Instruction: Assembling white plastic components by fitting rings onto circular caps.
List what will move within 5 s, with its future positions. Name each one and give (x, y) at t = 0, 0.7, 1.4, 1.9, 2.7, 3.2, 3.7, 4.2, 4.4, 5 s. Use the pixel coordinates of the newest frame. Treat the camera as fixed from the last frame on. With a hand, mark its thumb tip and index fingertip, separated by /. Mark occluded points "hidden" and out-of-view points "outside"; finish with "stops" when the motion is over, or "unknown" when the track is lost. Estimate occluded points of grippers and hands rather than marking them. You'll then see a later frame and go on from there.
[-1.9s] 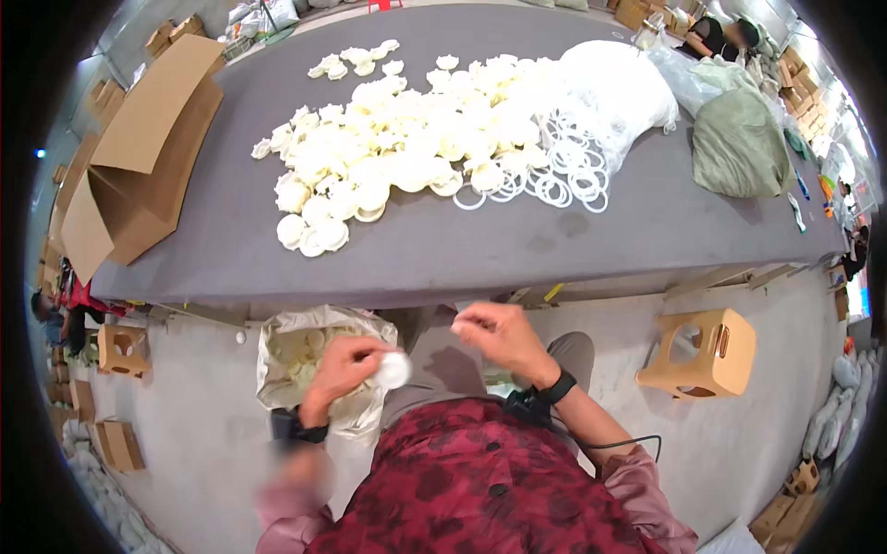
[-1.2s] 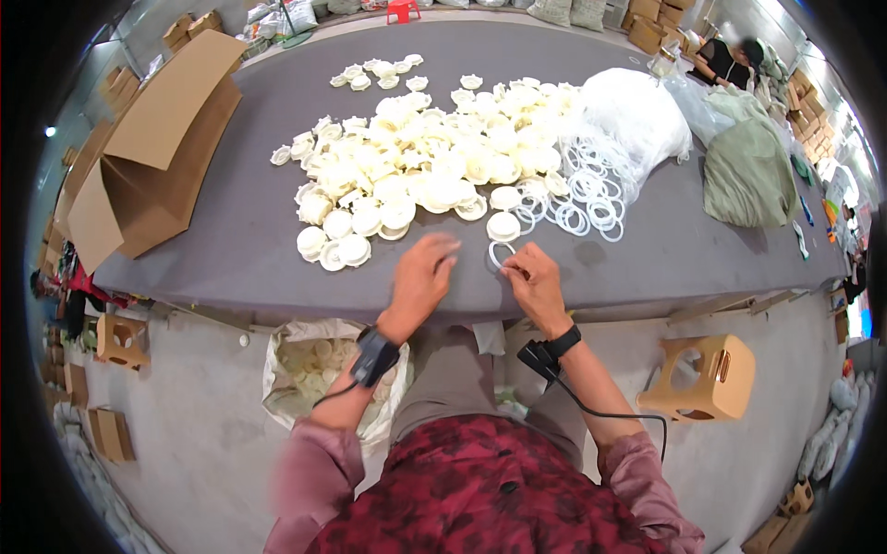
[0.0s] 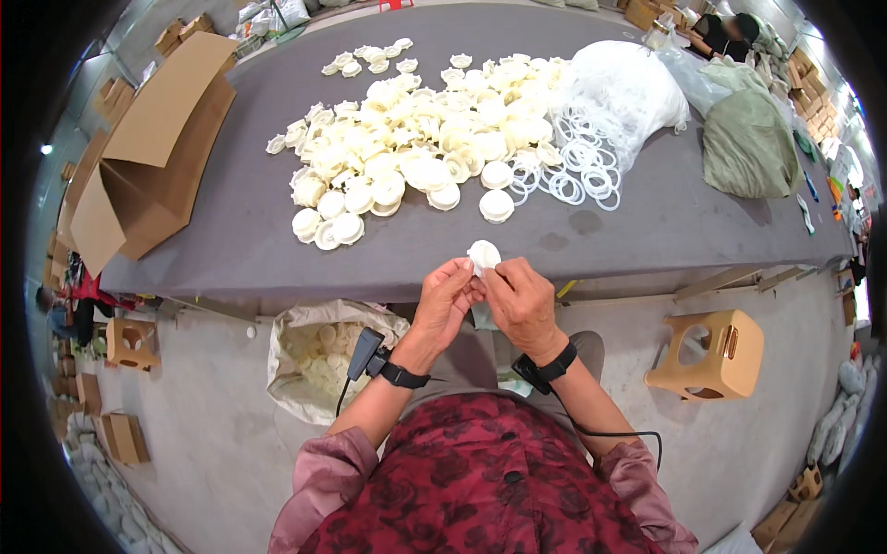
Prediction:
white plastic cap: (484, 256) (481, 269) (484, 304) (484, 334) (489, 299) (486, 340) (486, 342) (493, 313) (492, 310) (467, 350)
left hand: (471, 264)/(479, 262) (461, 273)/(475, 269) (464, 298)/(468, 304) (474, 322)/(467, 337) (484, 322)/(475, 275) (471, 338)/(481, 316) (479, 326)/(476, 311) (488, 334)/(489, 291) (491, 332)/(489, 290) (453, 343)/(457, 333)
right hand: (490, 288)/(490, 273) (505, 274)/(508, 262) (511, 307)/(501, 285) (505, 325)/(501, 318) (511, 311)/(503, 297) (505, 322)/(495, 309) (500, 319)/(490, 317) (516, 302)/(509, 297) (517, 304)/(511, 297) (482, 335)/(477, 334)

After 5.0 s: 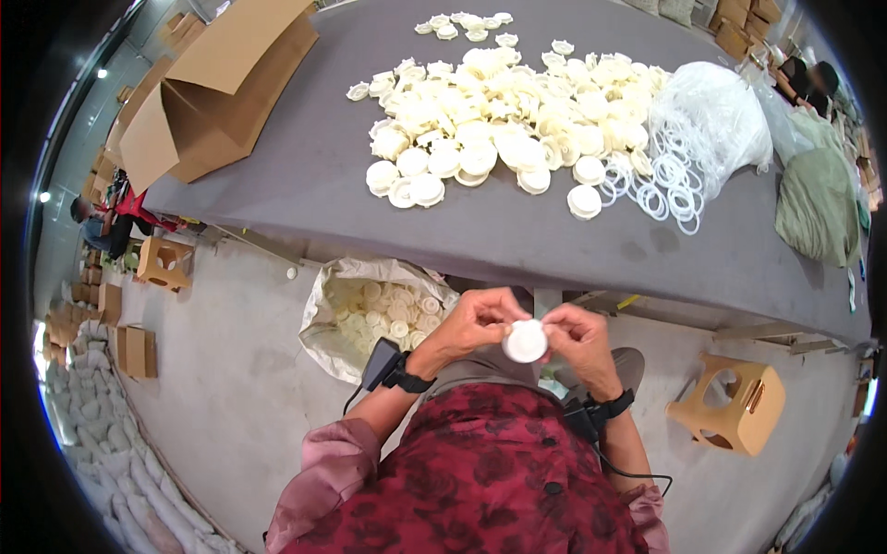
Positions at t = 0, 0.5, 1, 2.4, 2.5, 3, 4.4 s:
white plastic cap: (583, 202) (583, 200) (543, 243) (548, 261) (546, 269) (545, 308) (545, 299)
left hand: (514, 331)/(520, 322) (434, 299)/(433, 283) (532, 249)/(531, 252) (533, 266)/(538, 265) (529, 269)/(536, 272) (526, 294)/(529, 304) (531, 318)/(533, 269)
right hand: (544, 329)/(538, 327) (583, 213)/(598, 195) (586, 236)/(592, 214) (565, 283)/(570, 277) (565, 281)/(568, 276) (568, 302)/(562, 286) (560, 316)/(564, 282)

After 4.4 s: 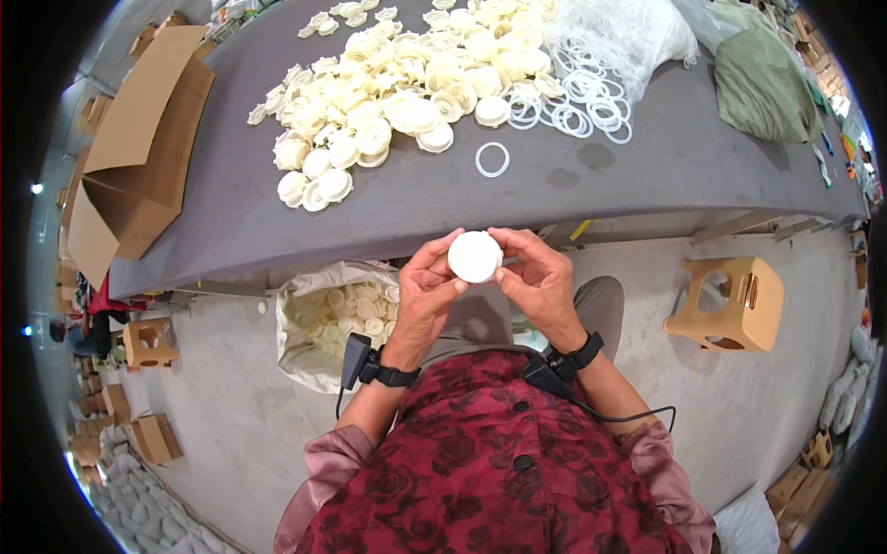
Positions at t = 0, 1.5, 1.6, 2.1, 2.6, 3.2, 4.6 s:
white plastic cap: (434, 137) (434, 137) (434, 137) (434, 137) (434, 136) (479, 188) (476, 192)
white plastic cap: hidden hidden hidden hidden hidden (456, 155) (482, 186)
translucent white ring: (492, 159) (492, 159) (492, 159) (501, 168) (498, 172) (490, 173) (478, 198)
left hand: (468, 280)/(459, 229) (355, 308)/(351, 298) (366, 292)/(362, 280) (439, 167)/(435, 141) (442, 154)/(427, 123) (488, 209)/(473, 163) (457, 209)/(468, 179)
right hand: (499, 269)/(491, 232) (503, 206)/(502, 194) (499, 182)/(500, 172) (511, 190)/(514, 189) (515, 183)/(518, 184) (501, 183)/(503, 182) (491, 226)/(472, 214)

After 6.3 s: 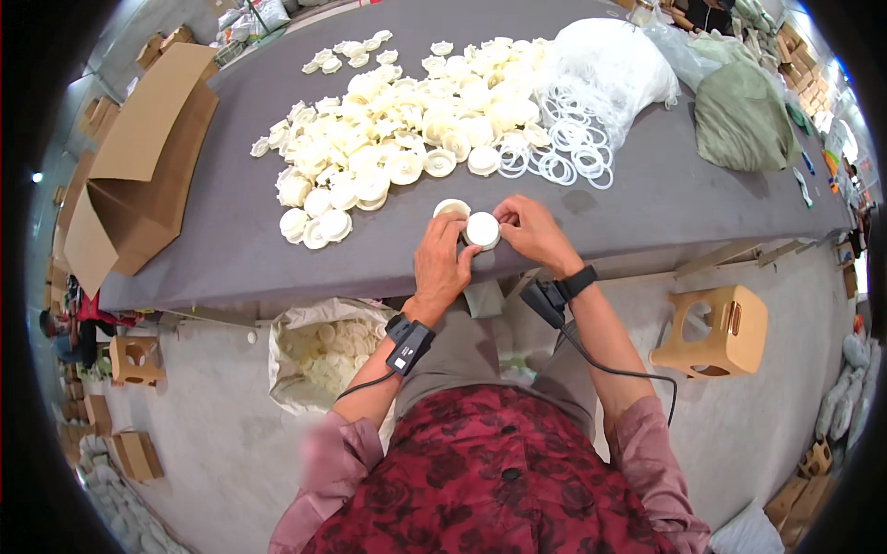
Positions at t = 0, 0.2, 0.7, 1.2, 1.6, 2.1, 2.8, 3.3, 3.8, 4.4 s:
white plastic cap: (481, 230) (483, 230) (481, 255) (474, 295) (481, 313) (485, 310) (480, 328) (485, 306) (480, 324) (477, 330)
left hand: (474, 247)/(468, 227) (473, 250)/(470, 222) (472, 253)/(474, 230) (482, 303)/(482, 277) (466, 308)/(466, 290) (475, 301)/(473, 279) (472, 329)/(477, 323) (473, 315)/(474, 292) (464, 327)/(473, 314) (477, 329)/(476, 327)
right hand: (499, 225)/(499, 218) (500, 232)/(499, 222) (499, 257)/(493, 243) (497, 291)/(494, 281) (504, 306)/(499, 300) (505, 300)/(499, 296) (503, 320)/(492, 304) (509, 301)/(500, 296) (503, 317)/(492, 300) (489, 324)/(485, 314)

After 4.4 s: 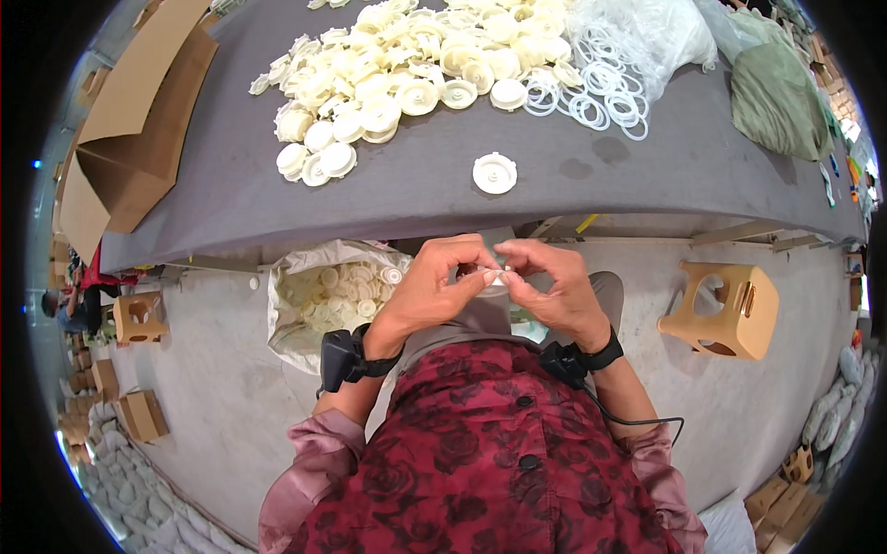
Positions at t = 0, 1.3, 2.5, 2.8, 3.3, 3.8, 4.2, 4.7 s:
white plastic cap: (493, 281) (434, 304) hidden hidden hidden hidden hidden hidden
white plastic cap: (493, 173) (493, 173) (455, 212) (467, 206) (490, 217) (483, 245) (483, 266) (471, 255)
translucent white ring: hidden hidden (543, 113) (528, 142) (508, 209) (494, 269) (492, 278) hidden
left hand: (494, 280)/(492, 278) (428, 293)/(423, 287) (445, 217)/(446, 218) (460, 213)/(464, 212) (482, 224)/(487, 220) (467, 251)/(476, 244) (469, 272)/(480, 261) (457, 258)/(464, 250)
right hand: (508, 275)/(504, 263) (494, 270)/(501, 257) (543, 128)/(547, 126) (539, 157)/(544, 154) (524, 200)/(527, 203) (512, 233)/(512, 239) (506, 242)/(510, 245) (493, 253)/(490, 238)

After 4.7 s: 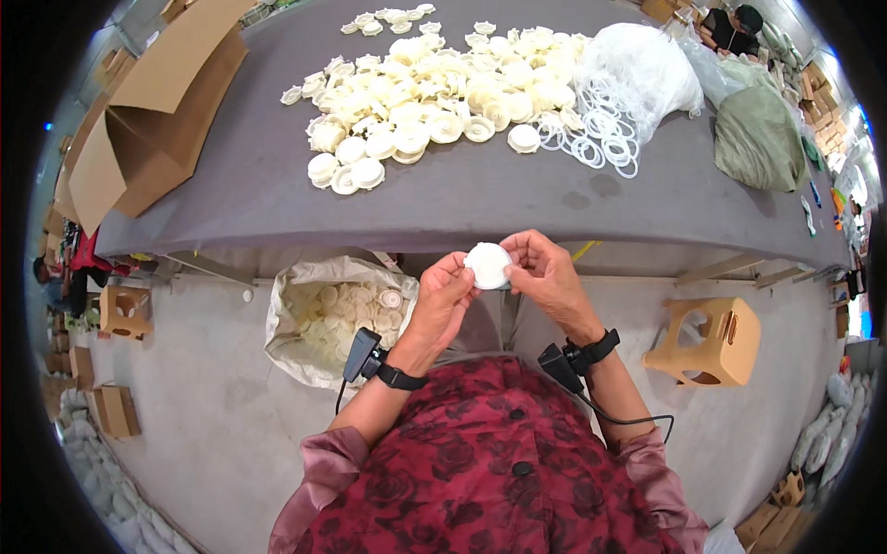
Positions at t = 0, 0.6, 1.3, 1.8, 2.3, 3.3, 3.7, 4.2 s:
white plastic cap: (486, 265) (515, 241) (523, 247) (525, 249) (532, 273) (538, 262) (535, 272) (523, 295)
left hand: (474, 267)/(479, 262) (500, 251)/(502, 240) (506, 253)/(508, 243) (504, 256)/(506, 244) (508, 276)/(511, 272) (519, 279)/(518, 263) (511, 284)/(514, 259) (506, 293)/(518, 278)
right hand: (505, 265)/(503, 252) (542, 254)/(537, 243) (543, 264)/(540, 268) (552, 259)/(546, 238) (547, 275)/(542, 259) (558, 262)/(548, 257) (556, 269)/(550, 253) (536, 289)/(528, 282)

